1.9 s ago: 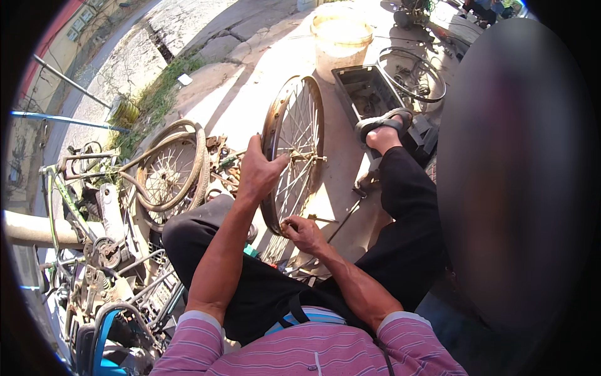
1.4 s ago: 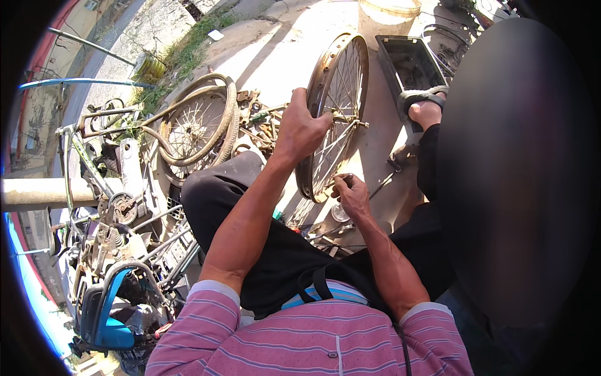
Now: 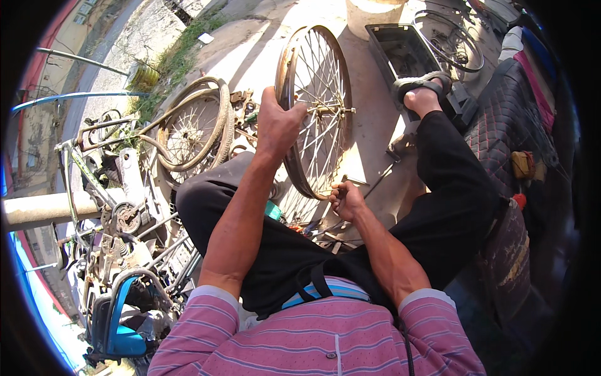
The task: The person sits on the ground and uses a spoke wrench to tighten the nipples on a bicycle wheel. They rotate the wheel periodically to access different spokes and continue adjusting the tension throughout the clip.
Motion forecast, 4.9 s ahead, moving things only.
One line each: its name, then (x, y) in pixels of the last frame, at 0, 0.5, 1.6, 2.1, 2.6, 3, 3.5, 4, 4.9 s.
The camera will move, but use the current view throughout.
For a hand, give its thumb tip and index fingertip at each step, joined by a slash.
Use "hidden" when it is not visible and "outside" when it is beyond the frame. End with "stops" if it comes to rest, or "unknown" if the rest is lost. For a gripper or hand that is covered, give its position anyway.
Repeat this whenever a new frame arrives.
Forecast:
small metal spoke wrench: (336, 191) (333, 192) (333, 181) (341, 187) (336, 191) (329, 189) (329, 190) (341, 187) (325, 197)
left hand: (304, 104)/(289, 99) (300, 104)/(286, 103) (309, 108)/(294, 104) (308, 108)/(291, 104) (308, 110)/(294, 106) (313, 115)/(298, 110) (308, 109)/(290, 107) stops
right hand: (342, 182)/(332, 186) (335, 181)/(329, 187) (332, 174)/(332, 178) (352, 180)/(344, 183) (346, 185)/(341, 188) (330, 187)/(333, 187) (327, 186)/(329, 184) (349, 179)/(343, 182) (322, 196)/(327, 192)

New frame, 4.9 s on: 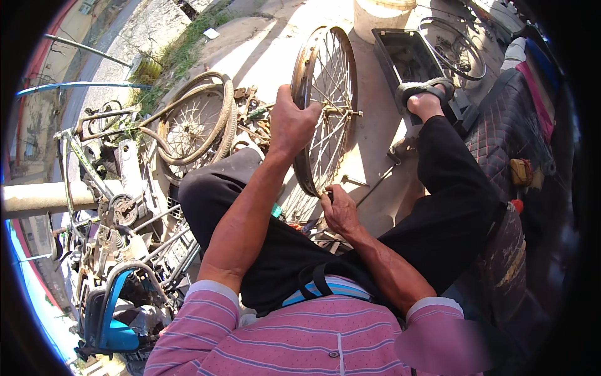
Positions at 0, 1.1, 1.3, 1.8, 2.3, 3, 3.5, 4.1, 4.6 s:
small metal spoke wrench: (328, 195) (344, 185) (346, 184) (345, 186) (348, 186) (343, 187) (341, 181) stops
left hand: (316, 105)/(300, 101) (314, 104)/(298, 98) (314, 103)/(298, 99) (311, 100)/(296, 99) (305, 97)/(291, 95) (304, 97)/(289, 89) (317, 99)/(302, 97) stops
right hand: (324, 194)/(330, 191) (353, 179)/(347, 181) (355, 178)/(349, 179) (356, 180)/(351, 181) (357, 180)/(353, 182) (350, 181)/(348, 182) (344, 176)/(345, 179) (335, 180)/(339, 179) (339, 182)/(341, 182)

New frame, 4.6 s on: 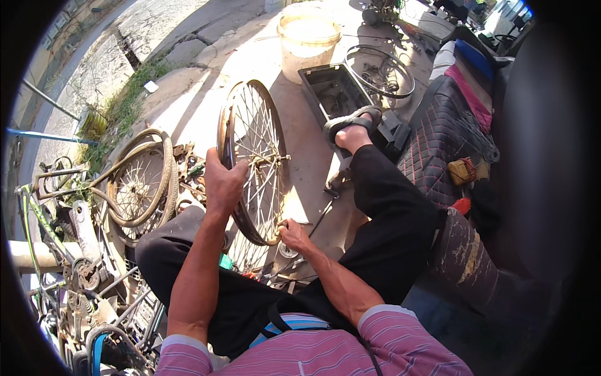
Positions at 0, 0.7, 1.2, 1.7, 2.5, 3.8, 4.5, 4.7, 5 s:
rusty spoked bicycle wheel: (254, 161) (263, 162) (268, 165) (267, 161) (257, 160) (245, 170) (242, 169) stops
small metal spoke wrench: (281, 227) (273, 234) (265, 238) (263, 234) (261, 233) (276, 224) (277, 231) (273, 233) (274, 235)
left hand: (244, 160)/(231, 160) (259, 165)/(246, 159) (264, 181)/(245, 156) (258, 182)/(244, 163) (248, 171)/(233, 159) (232, 168)/(217, 162) (231, 160)/(217, 154) stops
right hand: (281, 227)/(282, 227) (268, 242)/(274, 241) (261, 244)/(266, 246) (258, 241)/(263, 244) (257, 239)/(263, 242) (274, 220)/(277, 230) (280, 223)/(278, 228) (278, 230)/(274, 230) (283, 236)/(277, 233)

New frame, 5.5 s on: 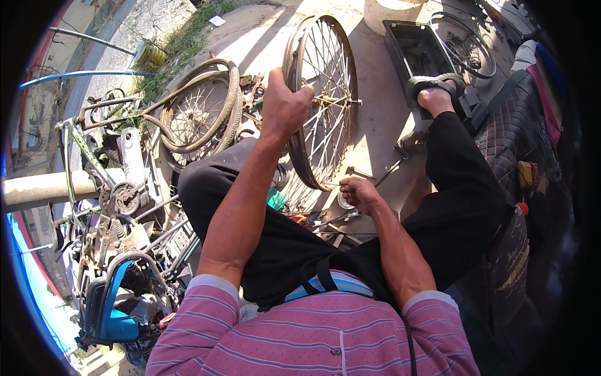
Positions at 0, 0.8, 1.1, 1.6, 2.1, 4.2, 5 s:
rusty spoked bicycle wheel: (320, 101) (326, 99) (326, 99) (323, 102) (331, 104) (339, 103) (332, 103)
left hand: (311, 87)/(295, 81) (314, 89)/(297, 81) (313, 89)/(296, 82) (307, 94)/(293, 90) (317, 96)/(302, 90) (329, 94)/(314, 90) (320, 93)/(306, 91)
right hand: (345, 184)/(339, 183) (334, 180)/(335, 182) (334, 185)/(336, 190) (339, 187)/(341, 191) (329, 187)/(334, 194) (350, 182)/(340, 183) (343, 187)/(343, 194)

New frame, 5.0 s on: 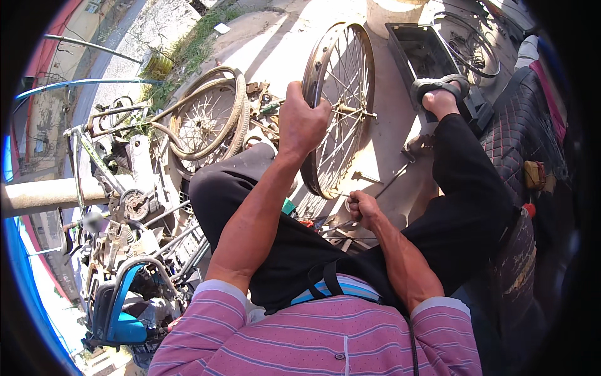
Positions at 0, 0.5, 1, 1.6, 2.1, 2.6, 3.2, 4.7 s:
small metal spoke wrench: (344, 196) (343, 198) (343, 194) (342, 190) (347, 186) (357, 186) stops
right hand: (351, 192)/(351, 200) (346, 194)/(346, 205) (344, 191)/(344, 205) (335, 187)/(336, 190) (340, 184)/(341, 184) (366, 176)/(360, 180) stops

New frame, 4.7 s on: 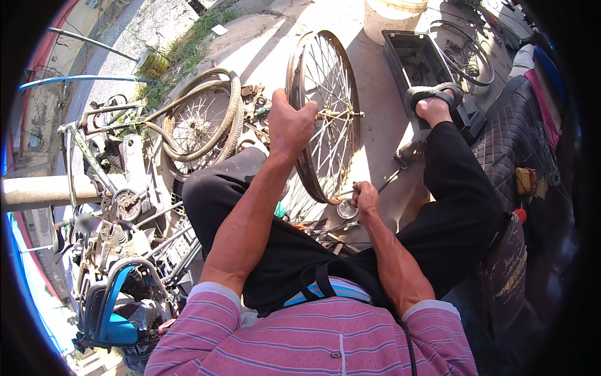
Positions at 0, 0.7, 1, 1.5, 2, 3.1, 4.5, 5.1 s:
rusty spoked bicycle wheel: (324, 115) (324, 114) (325, 116) (324, 115) (336, 115) (346, 120) (346, 114) (345, 113)
small metal spoke wrench: (349, 192) (351, 194) (346, 193) (346, 193) (339, 193) (327, 197) (327, 184) (323, 184)
left hand: (312, 103)/(294, 104) (314, 104)/(297, 103) (315, 106)/(298, 104) (312, 106)/(297, 106) (339, 112)/(318, 109) (346, 112)/(330, 99) (341, 126)/(327, 118) (343, 121)/(329, 114)
right hand: (358, 183)/(353, 187) (362, 186)/(357, 189) (356, 184)/(351, 187) (347, 186)/(347, 188) (335, 194)/(335, 196) (322, 196)/(323, 197) (321, 184)/(323, 184) (321, 188)/(323, 183)

